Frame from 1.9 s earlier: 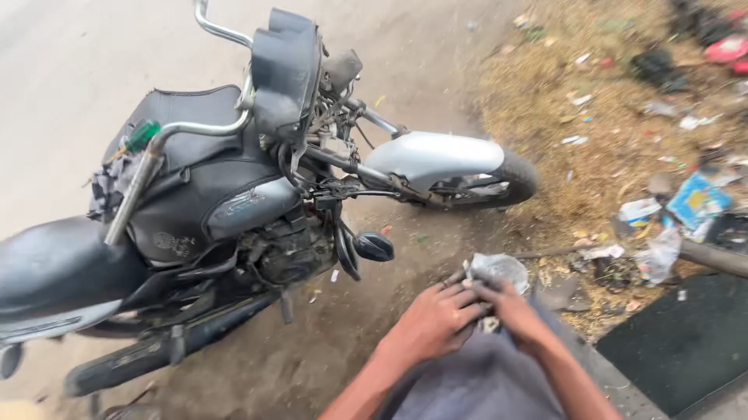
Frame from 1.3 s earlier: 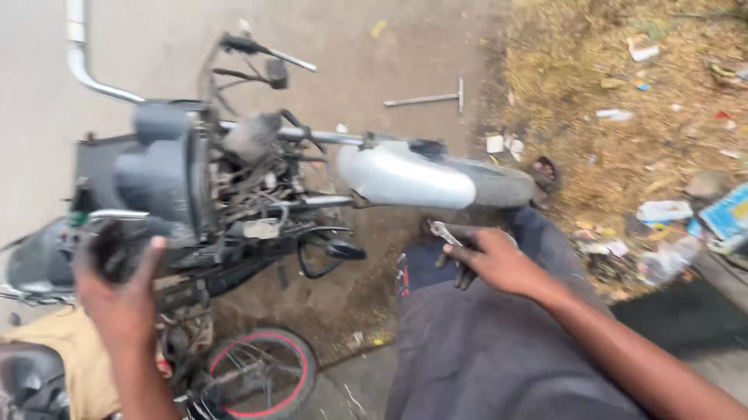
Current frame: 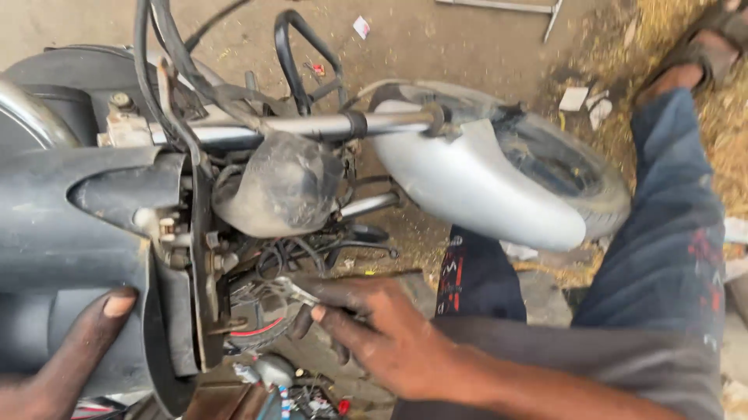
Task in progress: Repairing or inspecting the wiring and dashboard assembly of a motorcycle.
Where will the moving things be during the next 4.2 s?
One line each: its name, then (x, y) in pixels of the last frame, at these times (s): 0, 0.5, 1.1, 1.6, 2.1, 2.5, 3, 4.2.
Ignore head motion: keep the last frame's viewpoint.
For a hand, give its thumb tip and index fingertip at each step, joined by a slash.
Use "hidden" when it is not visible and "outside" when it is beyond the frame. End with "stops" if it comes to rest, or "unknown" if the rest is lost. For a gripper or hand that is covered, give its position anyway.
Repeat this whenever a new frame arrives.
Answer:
small steel spanner: (313, 303) (282, 303) (263, 302) (285, 288) (248, 300) (263, 311) (277, 292) (276, 259)
dark grey motorcycle instrument cluster: hidden (110, 300) (98, 288) (128, 263) (91, 295) (103, 303) (113, 322) (139, 300)
right hand: (317, 317)/(296, 281) (291, 319)/(260, 270) (276, 345)/(259, 264) (273, 316)/(246, 271) (219, 297)/(208, 294) (222, 282)/(215, 298) (233, 274)/(234, 279) (232, 274)/(231, 263)

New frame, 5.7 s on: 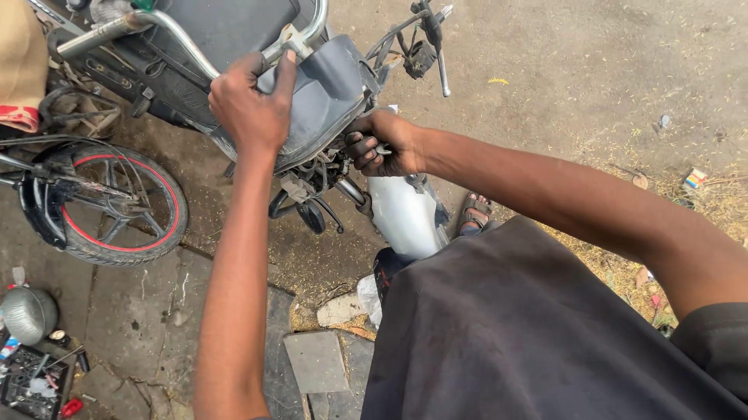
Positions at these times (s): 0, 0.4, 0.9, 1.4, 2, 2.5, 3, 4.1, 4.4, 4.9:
small steel spanner: (370, 145) (372, 176) (377, 179) (333, 240) (303, 235) (330, 256) (328, 252) (339, 159) (336, 154) (346, 151)
dark grey motorcycle instrument cluster: (321, 103) (328, 119) (286, 101) (286, 101) (286, 101) (286, 101) (286, 101) (271, 131) (267, 140) (266, 116)
dusty black rubber wiring boot: (381, 131) (381, 131) (381, 131) (381, 131) (368, 139) (357, 151) (375, 106) hidden hidden hidden
left hand: (290, 55)/(275, 79) (288, 68)/(272, 71) (287, 110)/(225, 81) (336, 250)/(330, 244) (303, 235)/(286, 228) (348, 260)/(336, 258) (331, 258)/(329, 248) (331, 158)/(337, 152) (348, 156)/(337, 153) (347, 150)/(337, 148)
right hand: (348, 132)/(363, 135) (359, 146)/(349, 160) (369, 176)/(370, 183) (344, 194)/(346, 196) (337, 139)/(333, 154) (336, 166)/(331, 170) (363, 116)/(354, 119) unknown

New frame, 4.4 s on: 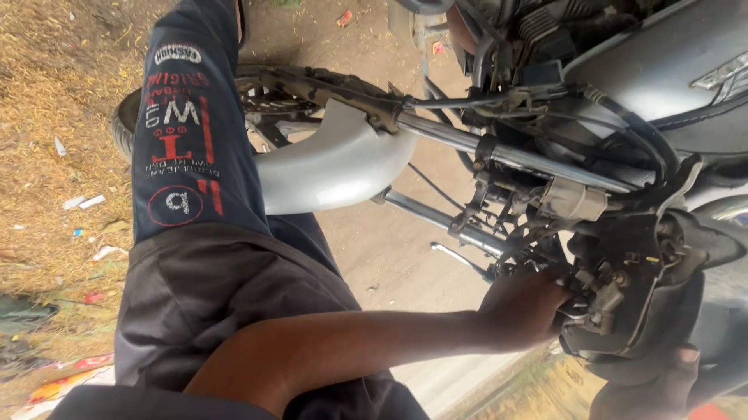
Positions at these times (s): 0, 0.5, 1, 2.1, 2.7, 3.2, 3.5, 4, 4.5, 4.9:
small steel spanner: (568, 301) (559, 308) (561, 295) (558, 279) (526, 273) (515, 275) (513, 267) (518, 271) (516, 267) (516, 265)
dusty black rubber wiring boot: hidden hidden hidden (532, 293) (526, 284) (519, 284) (522, 285) (529, 287) (524, 284) (527, 293)
left hand: (563, 323)/(568, 305) (566, 322)/(568, 298) (567, 320)/(565, 305) (564, 316)/(560, 284) (549, 312)/(551, 269) (540, 310)/(539, 267) (532, 306)/(519, 270) (535, 307)/(521, 278) (535, 307)/(522, 281) (534, 305)/(528, 269)
right hand: (678, 349)/(716, 300) (671, 354)/(733, 331) (564, 385)/(570, 366) (573, 324)/(565, 302) (580, 318)/(574, 295) (571, 315)/(570, 304) (574, 320)/(570, 304) (581, 320)/(579, 302) (573, 318)/(571, 301) (581, 326)/(581, 307)

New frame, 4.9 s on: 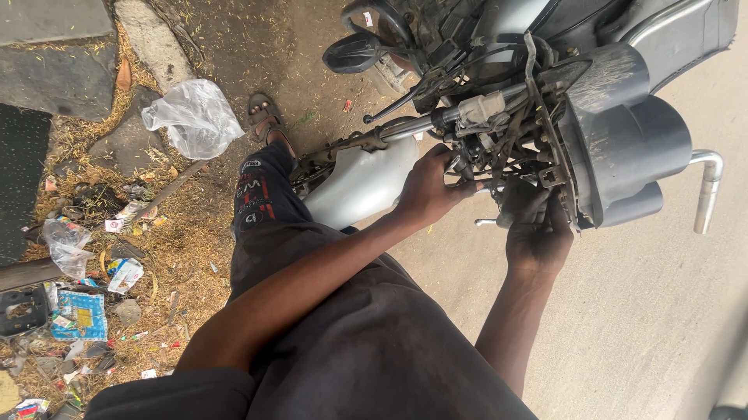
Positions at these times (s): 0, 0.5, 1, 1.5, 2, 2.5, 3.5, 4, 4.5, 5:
left hand: (480, 190)/(465, 170) (479, 189)/(463, 175) (479, 194)/(464, 183) (479, 195)/(466, 190) (480, 197)/(459, 179) (476, 195)/(462, 185) (479, 194)/(461, 184) (479, 195)/(463, 179) stops

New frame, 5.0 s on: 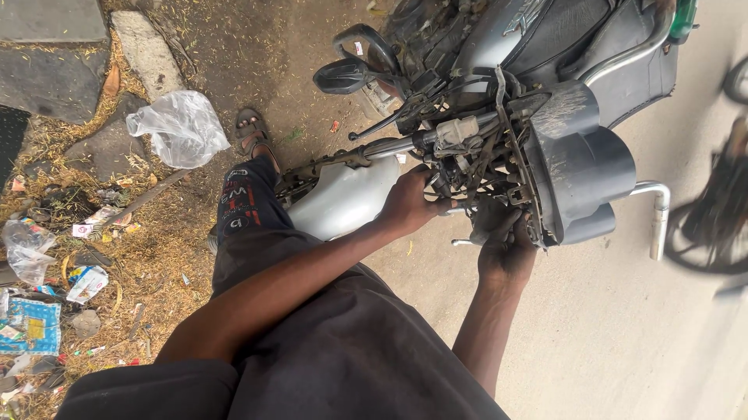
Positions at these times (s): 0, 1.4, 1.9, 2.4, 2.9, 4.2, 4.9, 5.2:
small steel spanner: (431, 187) (447, 174) (486, 177) (504, 174) (506, 140) stops
dark grey motorcycle instrument cluster: (575, 166) (573, 155) (580, 150) (577, 151) (576, 153) (577, 149) (580, 156) (567, 157)
left hand: (453, 206)/(441, 190) (467, 186)/(459, 181) (476, 190)/(500, 187) (494, 190)/(518, 190) (497, 117)/(517, 117) (503, 125)/(504, 119) (520, 101)/(513, 98) (516, 94)/(508, 95)
right hand: (523, 217)/(518, 206) (630, 154)/(641, 164) (643, 138)/(651, 159) (644, 136)/(646, 169) (646, 136)/(649, 165) (651, 137)/(649, 166) (611, 95)/(633, 101) (575, 94)/(593, 107)

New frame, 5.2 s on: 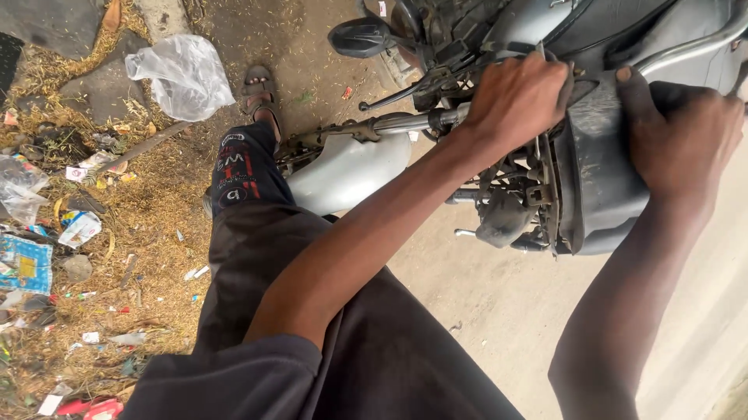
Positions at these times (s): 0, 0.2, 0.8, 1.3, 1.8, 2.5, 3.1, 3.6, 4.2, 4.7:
small steel spanner: (536, 134) (522, 123) (514, 101) (400, 134) (387, 165) (392, 163) (388, 159) (392, 162) (380, 160) (376, 158)
dark grey motorcycle instrument cluster: (602, 163) (610, 164) (612, 167) (625, 180) stops
left hand: (556, 84)/(547, 84) (534, 69)/(522, 73) (545, 75)/(522, 78) (426, 135)/(405, 143) (397, 152)/(376, 163) (405, 154)/(397, 155) (400, 148)/(392, 150) (404, 151)/(398, 151) (393, 153)/(380, 157) (383, 143)/(372, 153)
right hand: (629, 92)/(644, 110) (637, 92)/(643, 117) (650, 88)/(667, 98) (526, 169)/(520, 161) (533, 165)/(526, 167) (537, 168)/(533, 152) (533, 164)/(534, 151) (539, 172)/(531, 144) (535, 169)/(543, 152) (540, 171)/(540, 156)

